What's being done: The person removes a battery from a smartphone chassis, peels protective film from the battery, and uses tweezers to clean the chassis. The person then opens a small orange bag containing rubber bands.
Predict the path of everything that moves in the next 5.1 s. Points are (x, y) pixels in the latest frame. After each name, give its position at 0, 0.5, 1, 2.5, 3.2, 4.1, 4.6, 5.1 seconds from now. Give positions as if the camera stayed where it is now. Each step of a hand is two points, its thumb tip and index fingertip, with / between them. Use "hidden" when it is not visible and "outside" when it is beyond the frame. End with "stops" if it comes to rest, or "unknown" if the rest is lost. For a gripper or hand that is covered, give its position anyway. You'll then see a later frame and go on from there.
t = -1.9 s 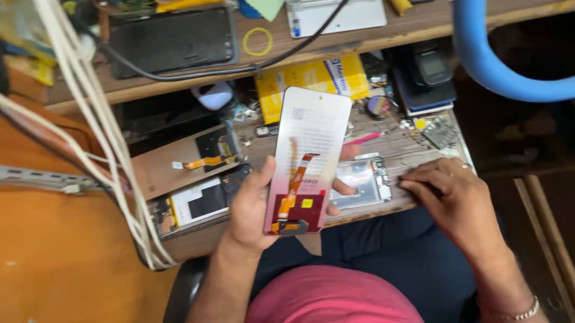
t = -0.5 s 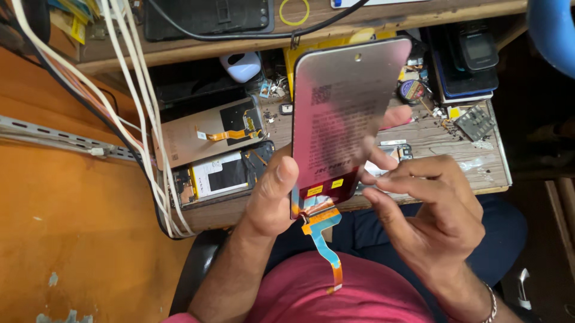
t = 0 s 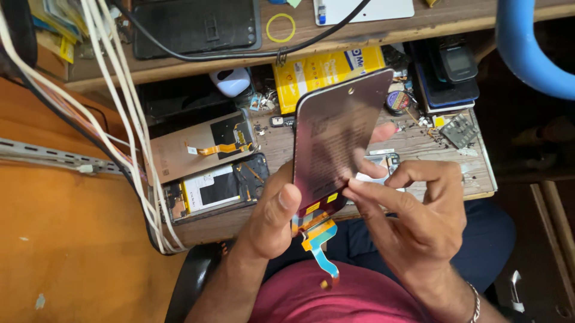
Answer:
silver-backed phone display with flex cable: (334, 144) (271, 137) (242, 127) (261, 134) (266, 135) (289, 148) (300, 173) (299, 173)
small metal razor blade: hidden hidden hidden (393, 146) (397, 145) (423, 146) (348, 181) (349, 185)
red protective film with yellow stickers: (322, 207) (292, 198) (271, 191) (282, 189) (286, 188) (297, 200) (320, 219) (317, 221)
blue protective film strip: (320, 249) (295, 239) (277, 236) (283, 231) (288, 229) (297, 244) (326, 261) (321, 262)
left hand: (284, 191)/(335, 160) (240, 172)/(294, 110) (209, 160)/(262, 96) (228, 156)/(284, 109) (233, 156)/(287, 104) (249, 160)/(313, 122) (264, 174)/(335, 147) (257, 165)/(326, 142)
right hand: (348, 190)/(361, 177) (379, 174)/(398, 170) (392, 146)/(401, 140) (402, 149)/(412, 143) (407, 149)/(418, 138) (423, 153)/(432, 147) (358, 190)/(360, 172) (358, 193)/(356, 179)

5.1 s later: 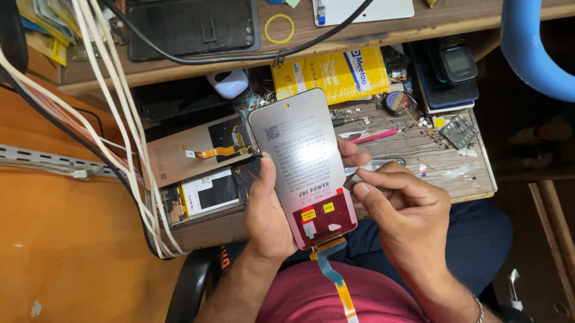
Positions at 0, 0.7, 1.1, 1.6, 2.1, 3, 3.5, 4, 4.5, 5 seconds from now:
silver-backed phone display with flex cable: (302, 167) (303, 167) (304, 168) (306, 166) (307, 165) (310, 165) (311, 166) (312, 168) (313, 167) (319, 162)
small metal razor blade: (353, 181) (354, 183) (352, 185) (355, 184) (357, 184) (363, 181) (358, 181) (357, 182) (356, 181) (366, 179)
red protective film with yellow stickers: (321, 218) (322, 220) (322, 221) (325, 220) (327, 221) (328, 221) (328, 221) (329, 222) (330, 221) (336, 219)
blue protective film strip: (324, 263) (323, 267) (324, 269) (327, 268) (328, 268) (328, 269) (329, 273) (329, 272) (330, 271) (336, 270)
left hand: (257, 156)/(331, 134) (256, 152)/(333, 132) (258, 154)/(334, 132) (259, 153)/(336, 131) (260, 152)/(339, 133) (261, 147)/(342, 134) (265, 144)/(343, 129) (269, 142)/(344, 130) (268, 143)/(343, 129) (271, 139)/(349, 126)
right hand: (363, 190)/(361, 175) (362, 189)/(360, 176) (360, 193)/(359, 177) (364, 191)/(364, 178) (365, 190)/(365, 177) (371, 188)/(371, 173) (368, 189)/(364, 172) (367, 187)/(361, 172) (368, 189)/(361, 171) (376, 185)/(370, 170)

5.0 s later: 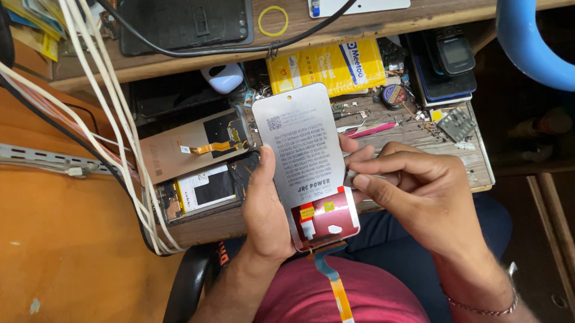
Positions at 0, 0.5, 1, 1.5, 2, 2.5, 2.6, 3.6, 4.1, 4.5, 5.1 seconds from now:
silver-backed phone display with flex cable: (305, 164) (306, 167) (306, 167) (305, 166) (306, 166) (309, 165) (309, 164) (306, 158) (302, 152) (308, 149) (297, 154)
small metal razor blade: (351, 178) (350, 181) (351, 181) (354, 180) (354, 180) (355, 179) (354, 178) (372, 210) (390, 244) (417, 269) hidden
red protective film with yellow stickers: (322, 216) (322, 218) (323, 218) (324, 219) (325, 218) (326, 217) (326, 216) (328, 213) (331, 228) (355, 255) (487, 148)
blue protective film strip: (322, 264) (322, 263) (322, 264) (326, 269) (328, 269) (328, 264) (329, 264) (343, 257) (346, 255) (362, 268) (344, 248)
left hand: (259, 144)/(334, 129) (261, 144)/(335, 129) (261, 143)/(335, 130) (257, 147)/(333, 130) (260, 147)/(335, 130) (263, 144)/(336, 128) (262, 143)/(336, 125) (261, 150)/(336, 124) (252, 144)/(334, 121) (254, 145)/(339, 120) (247, 141)/(314, 112)
right hand: (361, 184)/(355, 170) (359, 186)/(354, 171) (362, 186)/(355, 172) (365, 185)/(361, 172) (366, 185)/(360, 170) (365, 187)/(360, 171) (365, 185)/(358, 170) (350, 219)/(365, 201) (360, 246)/(377, 227) (385, 272)/(405, 248) (493, 154)/(508, 151)

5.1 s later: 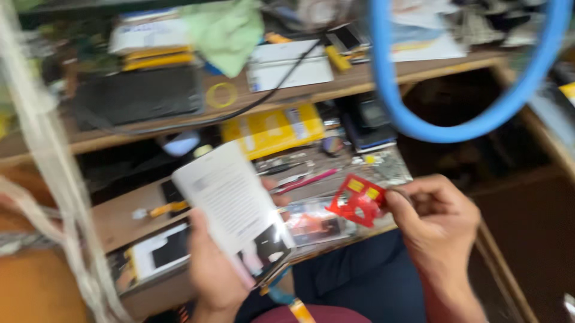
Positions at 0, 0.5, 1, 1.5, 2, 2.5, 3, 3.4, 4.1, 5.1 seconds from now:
silver-backed phone display with flex cable: (234, 214) (216, 210) (236, 219) (242, 229) (243, 213) (263, 207) (240, 204) (239, 204) (249, 201) (256, 197)
small metal razor blade: hidden hidden hidden hidden hidden (339, 238) hidden hidden (321, 221) (321, 221)
red protective film with yellow stickers: (358, 199) outside (485, 86) (394, 79) (344, 109) hidden hidden hidden hidden hidden
blue protective film strip: (280, 293) hidden hidden hidden (269, 290) (273, 278) stops
left hand: (185, 210)/(248, 175) (215, 164)/(259, 194) (196, 216)/(235, 176) (194, 221)/(246, 183) (197, 250)/(275, 186) (227, 274)/(294, 213) (204, 250)/(277, 185) (205, 250)/(275, 178) (209, 233)/(279, 180) (218, 230)/(284, 184)
right hand: (393, 193)/(402, 190) (573, 150)/outside (484, 86)/(485, 80) (408, 74)/(406, 68) (426, 152)/(416, 153) (352, 242)/(336, 228) (351, 213)/(349, 203) (354, 206)/(351, 193) (317, 305)/(308, 276) (315, 292)/(312, 281)

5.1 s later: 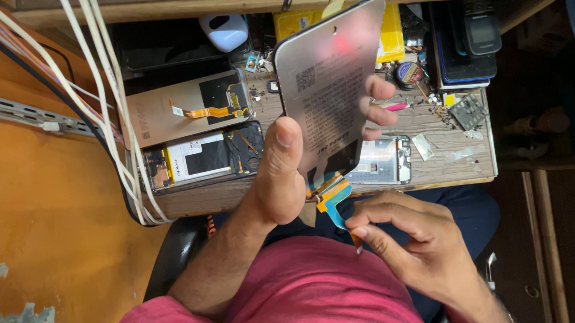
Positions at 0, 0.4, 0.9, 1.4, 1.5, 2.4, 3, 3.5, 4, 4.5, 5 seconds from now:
blue protective film strip: (333, 208) (334, 208) (335, 209) (334, 210) (334, 210) (336, 210) (338, 212) (340, 207) (341, 211) (343, 209) (347, 203)
left hand: (278, 126)/(362, 92) (281, 128)/(364, 96) (284, 126)/(365, 98) (284, 126)/(365, 95) (285, 125)/(365, 96) (284, 129)/(369, 97) (285, 130)/(370, 95) (285, 127)/(370, 96) (285, 128)/(373, 98) (291, 128)/(374, 100) (290, 130)/(375, 101)
right hand: (358, 233)/(356, 221) (360, 231)/(358, 220) (359, 231)/(358, 221) (360, 229)/(359, 215) (359, 229)/(359, 216) (360, 223)/(355, 211) (365, 240)/(355, 228) (356, 246)/(359, 217) (358, 245)/(362, 226) (353, 240)/(368, 220) (349, 246)/(367, 202)

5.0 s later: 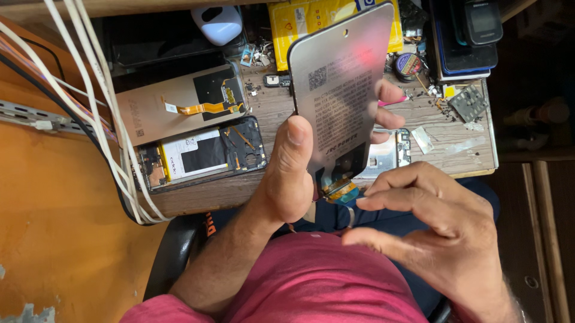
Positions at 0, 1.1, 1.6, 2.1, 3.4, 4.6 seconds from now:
silver-backed phone display with flex cable: (339, 97) (341, 93) (341, 92) (344, 90) (339, 91) (315, 98)
blue protective film strip: (347, 197) (343, 207) (345, 207) (348, 206) (348, 203) (417, 164)
left hand: (291, 126)/(373, 96) (289, 126)/(375, 91) (292, 124)/(376, 90) (290, 123)/(377, 87) (286, 124)/(378, 89) (262, 118)/(355, 81)
right hand: (348, 240)/(366, 197) (357, 216)/(357, 201) (361, 212)/(353, 196) (367, 208)/(362, 199) (352, 226)/(365, 197) (421, 182)/(453, 174)

